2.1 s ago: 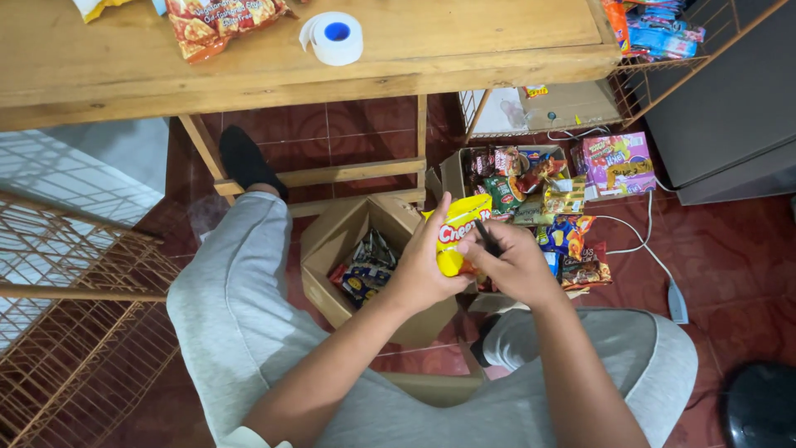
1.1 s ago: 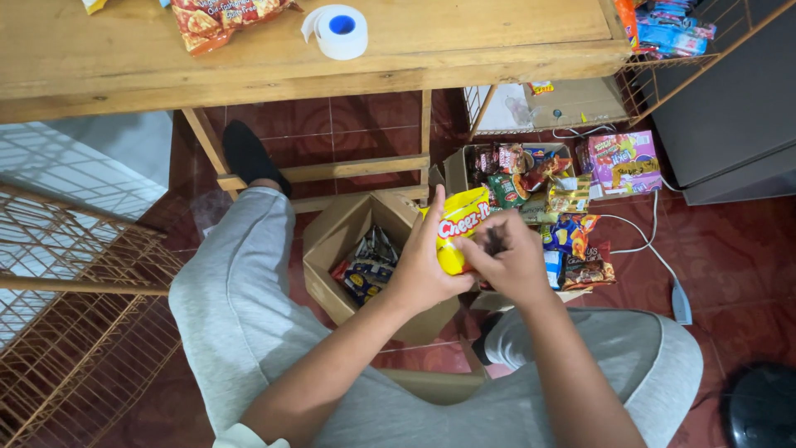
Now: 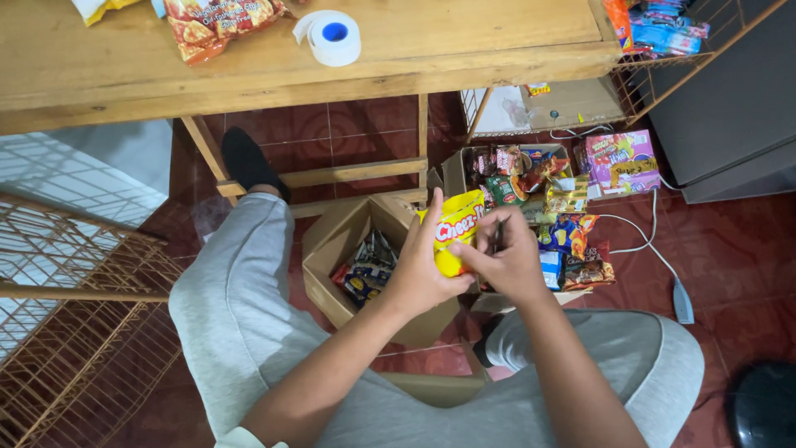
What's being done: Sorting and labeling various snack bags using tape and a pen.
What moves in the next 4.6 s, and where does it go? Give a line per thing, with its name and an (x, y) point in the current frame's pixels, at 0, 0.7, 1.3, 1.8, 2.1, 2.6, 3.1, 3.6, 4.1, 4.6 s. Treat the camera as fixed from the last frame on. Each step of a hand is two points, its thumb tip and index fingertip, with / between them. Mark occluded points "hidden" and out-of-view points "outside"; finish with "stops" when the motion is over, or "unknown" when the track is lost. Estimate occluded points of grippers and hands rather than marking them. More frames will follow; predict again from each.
yellow Cheez-It snack bag: (456, 230) (458, 234) (463, 241) (479, 239) (477, 246) (469, 242) (465, 240) (469, 242) (458, 233) (338, 103)
black pen: (498, 235) (528, 211) (560, 225) (538, 295) (558, 299) (542, 292) (535, 291) (566, 267) (528, 258) (455, 163)
left hand: (472, 279)/(433, 189) (470, 276)/(433, 184) (472, 279)/(469, 219) (489, 284)/(484, 218) (484, 296)/(488, 223) (475, 287)/(482, 221) (475, 286)/(480, 220) (476, 284)/(478, 215) (464, 276)/(456, 198) (331, 150)/(271, 77)
right hand: (463, 240)/(486, 224) (502, 212)/(516, 202) (543, 200)/(528, 199) (481, 263)/(503, 261) (496, 256)/(519, 273) (477, 257)/(501, 267) (473, 255)/(493, 267) (523, 241)/(535, 249) (482, 254)/(472, 240) (374, 150)/(372, 109)

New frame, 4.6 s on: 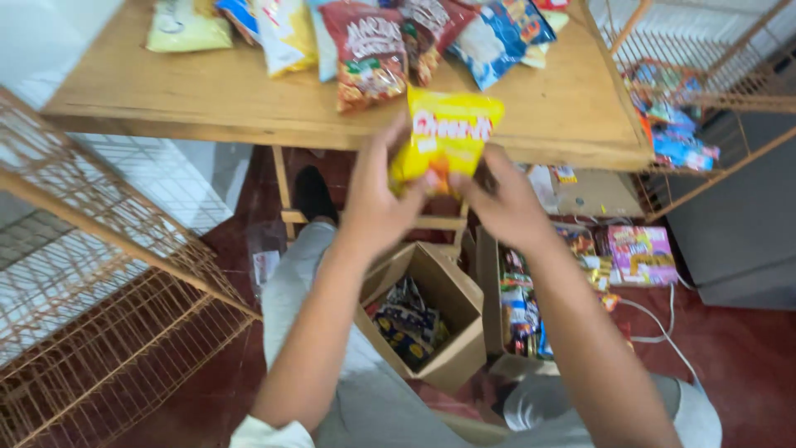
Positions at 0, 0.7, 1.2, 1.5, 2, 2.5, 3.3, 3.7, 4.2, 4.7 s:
yellow Cheez-It snack bag: (445, 141) (385, 51) (374, 72) stops
black pen: (505, 202) (425, 64) (461, 122) (464, 127) (548, 269) (542, 285) (531, 278) stops
white label tape roll with blue core: (454, 107) (454, 107) (437, 114) (439, 117) (498, 269) (511, 277) (509, 273) (511, 263) stops
left hand: (429, 173)/(402, 118) (380, 97)/(338, 29) (410, 128)/(407, 90) (422, 146)/(416, 100) (490, 284)/(493, 259) (497, 291)/(497, 274) (488, 281)/(491, 266) (496, 273)/(493, 251) (493, 271)/(497, 262) (494, 275)/(497, 265)
right hand: (455, 179)/(458, 150) (411, 78)/(430, 61) (434, 138)/(458, 108) (444, 135)/(459, 119) (516, 281)/(511, 279) (513, 301)/(505, 283) (505, 286)/(497, 283) (505, 284)/(498, 277) stops

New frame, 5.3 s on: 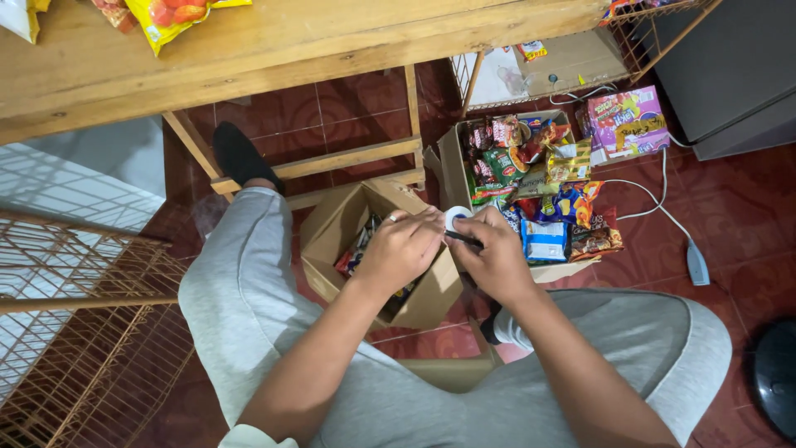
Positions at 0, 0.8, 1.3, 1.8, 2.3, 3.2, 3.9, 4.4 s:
black pen: (463, 238) (470, 229) (472, 224) (485, 211) (475, 232) (438, 250) (386, 33) (379, 7)
white label tape roll with blue core: (456, 220) (451, 222) (445, 227) (448, 232) (441, 243) (430, 234) (334, 64) (307, 36)
left hand: (439, 234)/(439, 224) (429, 232)/(440, 217) (429, 233)/(436, 226) (430, 229)/(418, 217) (428, 240)/(398, 204) (422, 231)/(389, 193) (323, 97)/(230, 58) (334, 161)/(283, 101)
right hand: (450, 241)/(456, 226) (447, 237)/(452, 226) (448, 238)/(452, 229) (472, 234)/(464, 229) (459, 249)/(452, 244) (441, 263)/(435, 244) (368, 58)/(375, 49) (356, 35)/outside

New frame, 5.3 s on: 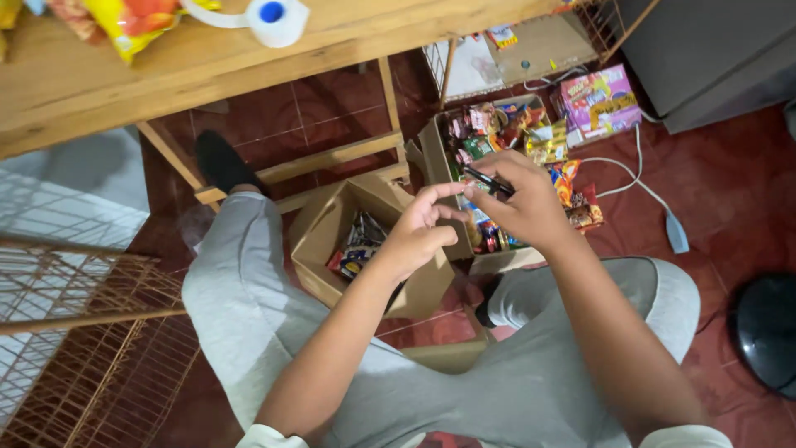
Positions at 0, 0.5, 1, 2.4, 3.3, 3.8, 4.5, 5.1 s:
black pen: (489, 182) (617, 180) (645, 253) (550, 161) (481, 202) (479, 207) (462, 205) (464, 210)
dark red Marty's Cracklin' snack bag: (585, 214) (585, 214) (598, 240) (415, 206) (400, 220) (410, 209) stops
left hand: (452, 236)/(465, 188) (535, 235)/(536, 210) (569, 258)/(563, 244) (432, 241)/(390, 167) (432, 251)/(391, 177) (440, 243)/(400, 174) (433, 250)/(398, 173) (433, 257)/(400, 178)
right hand: (472, 191)/(480, 172) (598, 192)/(601, 191) (614, 243)/(643, 247) (512, 171)/(515, 160) (453, 219)/(449, 211) (452, 219)/(448, 213) (434, 224)/(443, 180) (436, 224)/(446, 189)

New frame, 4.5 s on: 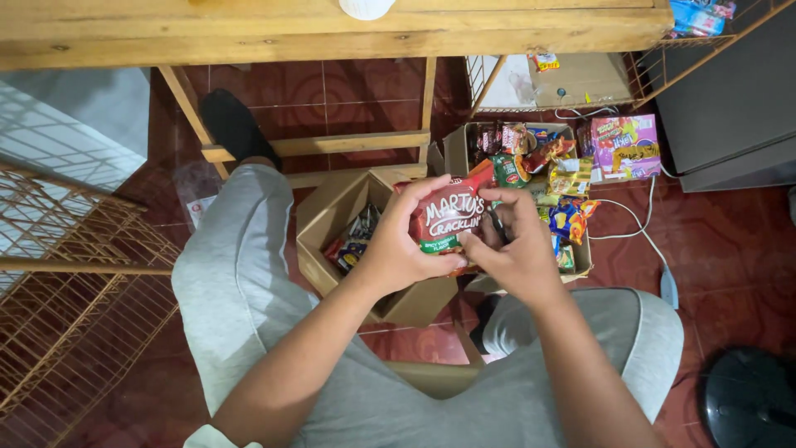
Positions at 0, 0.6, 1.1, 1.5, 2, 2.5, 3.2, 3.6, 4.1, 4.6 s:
black pen: (498, 224) (499, 229) (558, 236) (550, 260) (567, 277) (609, 94) (571, 88) (557, 87) (553, 103) (541, 90)
dark red Marty's Cracklin' snack bag: (450, 217) (450, 222) (452, 223) (454, 233) (445, 229) (479, 36) (441, 63) (439, 62) (436, 51) (435, 56)
left hand: (462, 263)/(444, 179) (461, 271)/(444, 185) (462, 263)/(442, 178) (456, 276)/(456, 197) (464, 270)/(445, 206) (498, 116)/outside (452, 116)/(451, 31) (449, 121)/(452, 36) (443, 122)/(447, 39) (443, 124)/(447, 42)
right hand: (465, 237)/(484, 195) (467, 237)/(484, 204) (545, 204)/(518, 196) (547, 241)/(499, 237) (541, 249)/(518, 219) (540, 45)/(563, 18) (516, 33)/(500, 35) (470, 57)/(502, 74) (481, 60)/(510, 79) (462, 60)/(494, 84)

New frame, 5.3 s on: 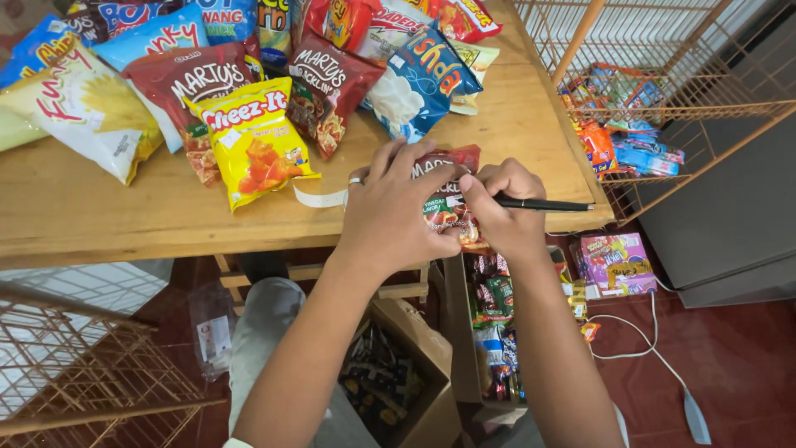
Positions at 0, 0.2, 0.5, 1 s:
black pen: (532, 204) (529, 206) (525, 209) (569, 191)
right hand: (466, 180)/(492, 197) (462, 183)/(489, 198) (460, 183)/(486, 201) (554, 159)/(546, 172)

